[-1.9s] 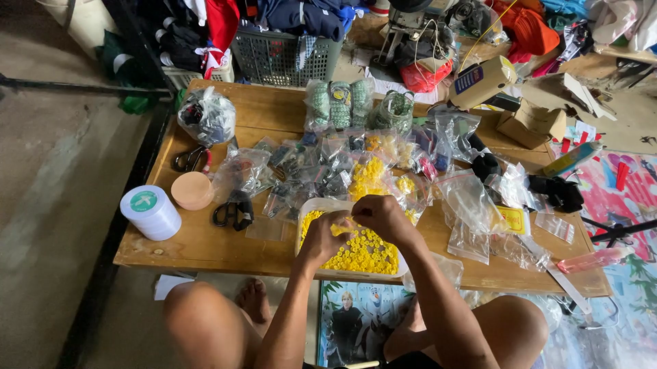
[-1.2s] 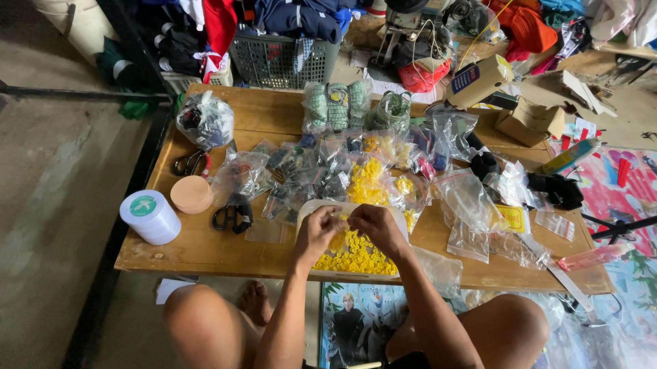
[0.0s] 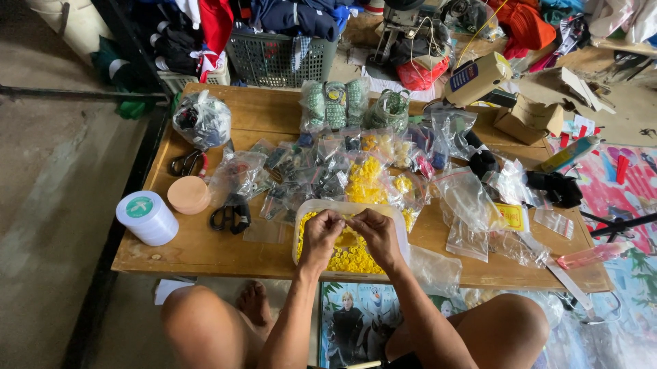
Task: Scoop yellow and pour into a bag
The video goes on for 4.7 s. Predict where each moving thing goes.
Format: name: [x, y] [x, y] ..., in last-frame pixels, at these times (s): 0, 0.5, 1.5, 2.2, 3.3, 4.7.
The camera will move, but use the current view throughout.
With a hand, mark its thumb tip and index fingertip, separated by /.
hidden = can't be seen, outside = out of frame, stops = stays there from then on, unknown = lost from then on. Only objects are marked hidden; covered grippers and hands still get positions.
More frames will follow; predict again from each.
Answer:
small clear bag of yellow buttons: [347, 232] [345, 233] [361, 206] [366, 188] stops
left hand: [344, 224]/[346, 226] [346, 220]/[343, 225] [359, 190]/[359, 196] [352, 184]/[350, 178] [343, 235]/[336, 233] [342, 236]/[335, 233]
right hand: [348, 220]/[349, 226] [348, 223]/[349, 226] [372, 209]/[370, 211] [382, 205]/[381, 204] [400, 219]/[396, 212] [408, 215]/[410, 222]

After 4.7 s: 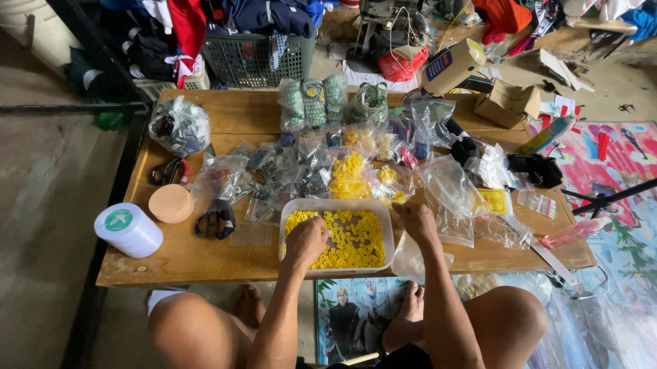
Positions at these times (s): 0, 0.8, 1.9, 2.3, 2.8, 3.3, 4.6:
clear bag with yellow label: hidden hidden [400, 186] [399, 184] [408, 171] [408, 158] [408, 158]
left hand: [329, 234]/[322, 232] [330, 237]/[323, 236] [306, 215]/[308, 213] [306, 217]/[309, 217] stops
right hand: [395, 208]/[397, 215] [394, 198]/[391, 202] [419, 185]/[421, 178] [406, 188]/[407, 186] [429, 177]/[428, 180] [414, 196]/[401, 185] [381, 199]/[384, 197]

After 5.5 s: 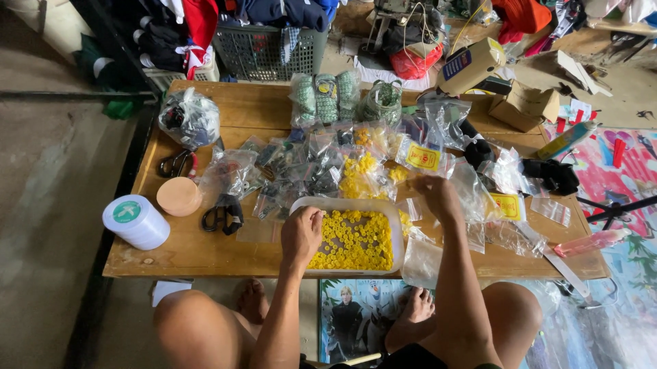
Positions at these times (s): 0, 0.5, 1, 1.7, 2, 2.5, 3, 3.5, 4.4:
small clear bag of yellow buttons: [408, 190] [414, 194] [373, 170] stops
small clear bag of yellow buttons: [404, 222] [404, 222] [404, 222] [394, 179] stops
left hand: [320, 214]/[320, 215] [319, 215]/[320, 217] [319, 214]/[320, 216] [318, 214]/[319, 215] [317, 214]/[319, 215] [341, 224]/[344, 223] [318, 218]/[318, 217] [337, 214]/[344, 214] [343, 224]/[347, 224]
right hand: [414, 182]/[413, 183] [422, 191]/[422, 187] [408, 205]/[410, 206] [405, 173]/[409, 170] [406, 160]/[404, 160] [362, 188]/[360, 188] [347, 208]/[351, 207] [344, 218]/[335, 213] [354, 221]/[353, 213]

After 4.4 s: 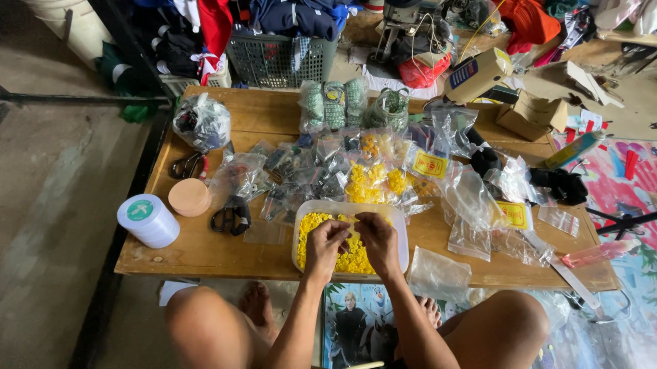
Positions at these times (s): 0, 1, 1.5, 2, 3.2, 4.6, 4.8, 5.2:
left hand: [348, 229]/[352, 229] [343, 225]/[347, 229] [346, 228]/[350, 235] [341, 230]/[346, 234] [343, 215]/[353, 220] [362, 236]/[354, 225] [357, 228]/[347, 219] [354, 225]/[342, 215]
right hand: [359, 226]/[358, 218] [344, 231]/[342, 225] [351, 227]/[354, 224] [355, 228]/[356, 219] [345, 234]/[342, 240] [354, 226]/[348, 225] [365, 230]/[369, 226] [355, 265]/[348, 249]

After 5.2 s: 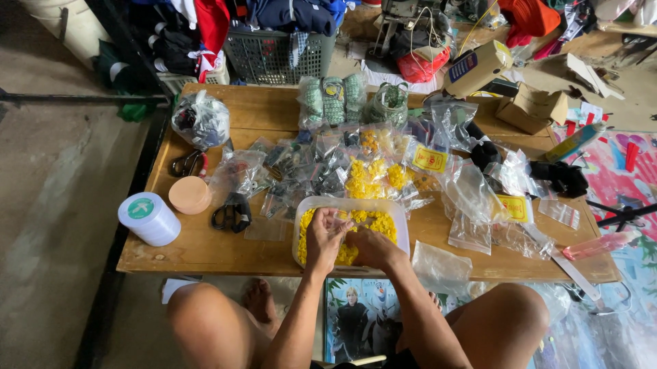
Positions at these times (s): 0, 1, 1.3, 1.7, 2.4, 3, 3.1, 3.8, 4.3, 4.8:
small clear zip bag: [339, 220] [336, 220] [338, 220] [342, 222] [344, 222] [331, 217] [327, 215] [327, 218] [333, 218] [346, 223]
left hand: [352, 222]/[339, 212] [349, 223]/[339, 212] [352, 225]/[343, 214] [351, 229]/[345, 214] [354, 230]/[347, 214] [346, 217]/[332, 210] [344, 213]/[326, 207] [343, 214]/[327, 207] [350, 219]/[336, 208] [361, 233]/[348, 215]
right hand: [353, 261]/[346, 246] [350, 259]/[352, 236] [347, 255]/[343, 252] [367, 216]/[365, 212] [347, 224]/[346, 216] [358, 213]/[356, 210] [356, 234]/[360, 218] [348, 246]/[343, 243] [357, 242]/[356, 244] [360, 215]/[355, 204]

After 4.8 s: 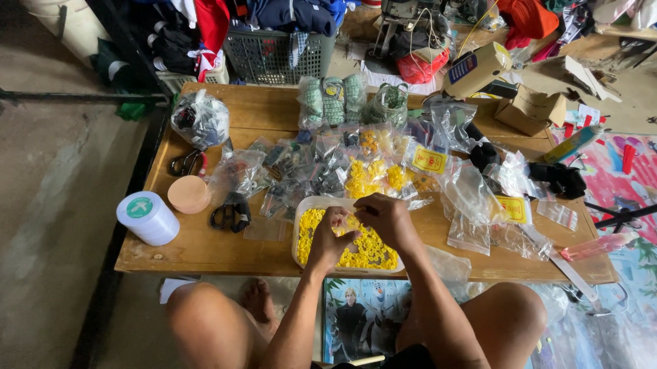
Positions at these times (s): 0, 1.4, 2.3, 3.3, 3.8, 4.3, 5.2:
small clear zip bag: [345, 222] [337, 220] [338, 220] [345, 226] [344, 225] [327, 218] [335, 220]
left hand: [360, 233]/[347, 215] [351, 224]/[337, 210] [353, 224]/[338, 210] [362, 238]/[351, 219] [361, 237]/[350, 219] [340, 216]/[326, 208] [347, 225]/[334, 213]
right hand: [358, 215]/[353, 204] [373, 238]/[377, 224] [347, 262]/[342, 244] [351, 222]/[349, 222] [353, 221]/[349, 223] [339, 256]/[336, 217] [360, 233]/[357, 231]

